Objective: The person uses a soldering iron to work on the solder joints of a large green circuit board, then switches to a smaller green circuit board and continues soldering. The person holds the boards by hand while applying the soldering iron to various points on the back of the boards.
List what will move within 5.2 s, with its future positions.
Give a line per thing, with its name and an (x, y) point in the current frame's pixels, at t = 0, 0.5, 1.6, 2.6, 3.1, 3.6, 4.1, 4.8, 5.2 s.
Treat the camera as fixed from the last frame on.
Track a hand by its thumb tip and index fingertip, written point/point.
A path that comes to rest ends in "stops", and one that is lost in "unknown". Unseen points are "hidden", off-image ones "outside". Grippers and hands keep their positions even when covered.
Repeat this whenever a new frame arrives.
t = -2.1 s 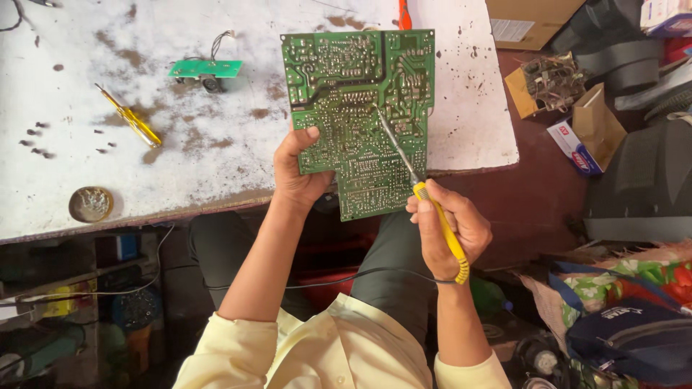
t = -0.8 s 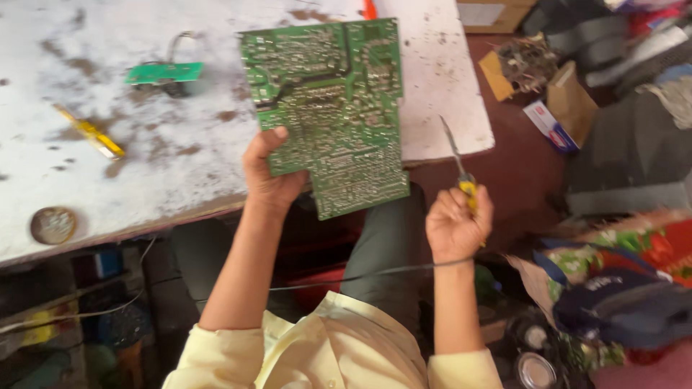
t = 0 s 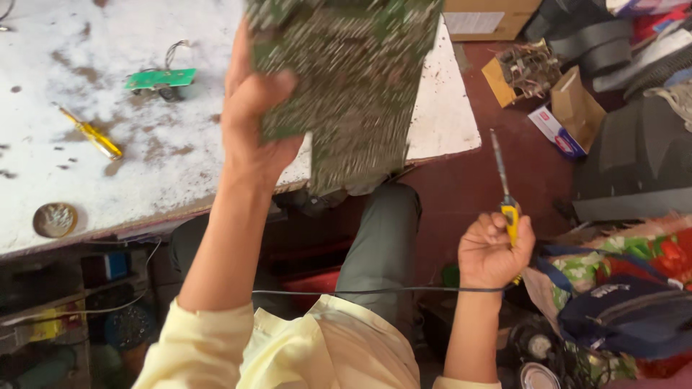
large green circuit board: (346, 70) outside outside outside (386, 8) stops
small green circuit board: (160, 79) (160, 79) (160, 79) (160, 79) (160, 79) (160, 79) (160, 79) (157, 85) (262, 127)
yellow soldering iron: (509, 212) (537, 225) (547, 237) (537, 229) (474, 189) (438, 164) (327, 174) (467, 178) (490, 191)
left hand: (291, 107)/(271, 46) (524, 28)/outside (441, 58)/(465, 15) (356, 28)/(391, 12) (340, 159)/(348, 147) (309, 293)/(317, 275) (207, 327)/(203, 293) (194, 86)/(104, 86) (285, 158)/(229, 104)
right hand: (530, 219)/(516, 210) (556, 237)/(541, 227) (569, 250)/(550, 240) (559, 240)/(544, 228) (494, 197)/(485, 186) (462, 168)/(438, 189) (357, 173)/(330, 169) (498, 191)/(473, 172) (503, 201)/(502, 189)

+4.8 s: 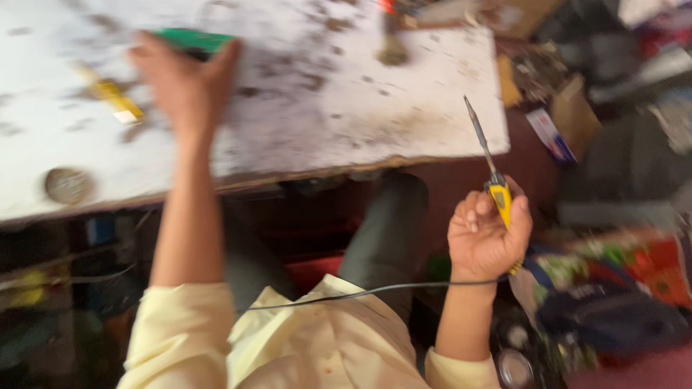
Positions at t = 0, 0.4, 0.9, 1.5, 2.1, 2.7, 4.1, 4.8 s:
small green circuit board: (195, 41) (307, 106) (329, 118) (330, 120) (329, 121) (328, 122) (331, 124) (334, 124)
yellow soldering iron: (498, 189) (514, 204) (495, 190) (494, 188) (493, 188) (492, 185) (500, 171) (495, 194)
left hand: (233, 50)/(136, 31) (325, 141)/(277, 76) (341, 158)/(303, 88) (343, 160)/(306, 88) (343, 160)/(305, 87) (342, 161)/(305, 84) (346, 163)/(307, 86) (348, 164)/(313, 84)
right hand: (527, 206)/(505, 184) (526, 215)/(525, 204) (502, 196)/(504, 187) (502, 194)/(504, 184) (499, 194)/(504, 182) (498, 191)/(502, 180) (509, 179)/(512, 168) (503, 203)/(505, 191)

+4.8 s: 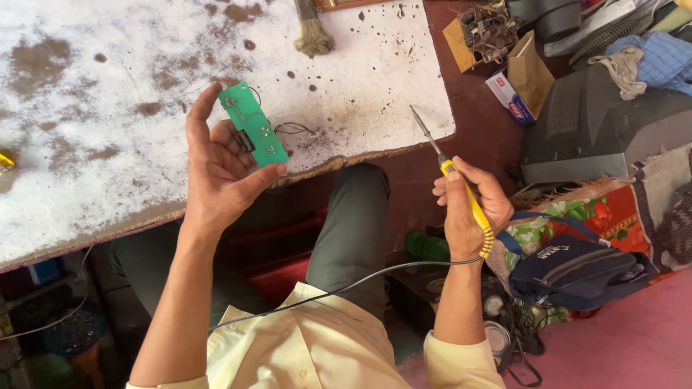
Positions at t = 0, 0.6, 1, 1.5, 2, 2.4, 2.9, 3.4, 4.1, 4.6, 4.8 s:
yellow soldering iron: (447, 165) (447, 164) (440, 168) (434, 172) (433, 169) (431, 166) (426, 153) (431, 151) (429, 145) (420, 139) (414, 136)

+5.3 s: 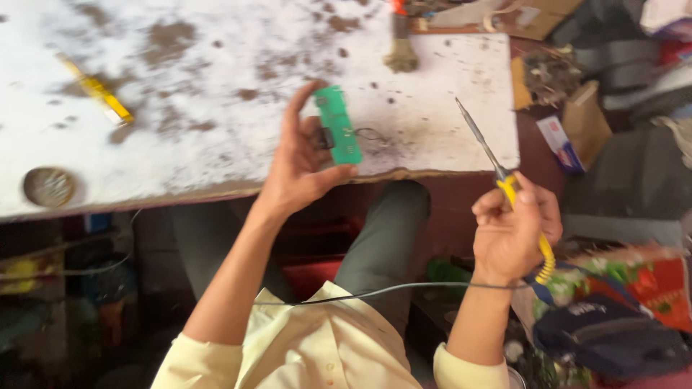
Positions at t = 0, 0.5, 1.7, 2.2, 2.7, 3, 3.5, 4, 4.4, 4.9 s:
yellow soldering iron: (507, 185) (417, 172) (417, 174) (409, 175) (407, 179) (412, 181) (408, 184) (401, 189) (392, 193) (410, 183)
left hand: (352, 172)/(313, 84) (352, 176)/(320, 89) (354, 180)/(326, 91) (337, 138)/(318, 91) (338, 136)/(331, 106) stops
right hand: (525, 193)/(516, 180) (438, 174)/(423, 167) (437, 179)/(423, 167) (428, 183)/(416, 169) (425, 186)/(414, 172) (429, 190)/(418, 174) (425, 193)/(416, 176) (415, 201)/(411, 182) (404, 205)/(405, 186) (427, 191)/(417, 176)

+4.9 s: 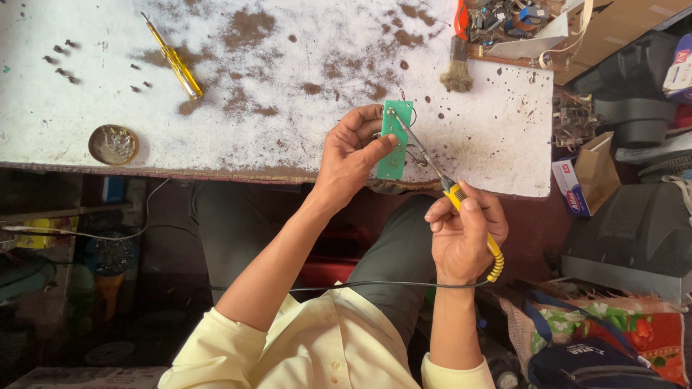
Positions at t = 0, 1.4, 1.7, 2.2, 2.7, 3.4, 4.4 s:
yellow soldering iron: (454, 192) (522, 211) (522, 210) (522, 213) (491, 205) (456, 191) (447, 197)
right hand: (470, 201)/(461, 186) (530, 218)/(530, 207) (531, 217)/(531, 207) (534, 222)/(533, 210) (517, 218)/(502, 201) (478, 198)/(463, 188) (469, 205)/(452, 193)

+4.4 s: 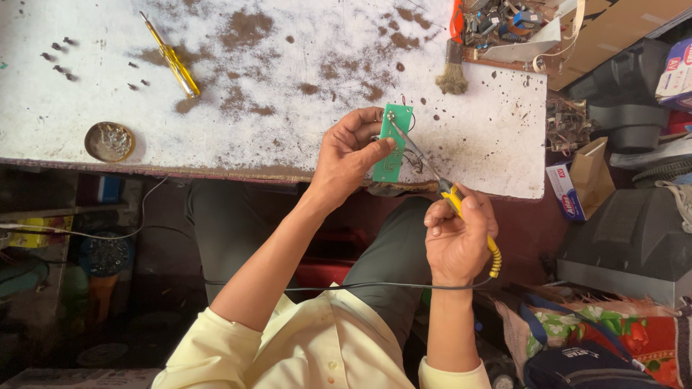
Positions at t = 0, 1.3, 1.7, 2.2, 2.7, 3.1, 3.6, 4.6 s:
yellow soldering iron: (451, 192) (436, 205) (430, 205) (474, 203) (455, 192) (455, 191) (455, 196) (488, 205)
right hand: (472, 200)/(456, 188) (441, 219)/(448, 202) (436, 217)/(443, 199) (489, 217)/(483, 201) (477, 200)/(463, 191) (477, 201)/(463, 191) (479, 206)/(464, 194) (515, 216)/(500, 202)

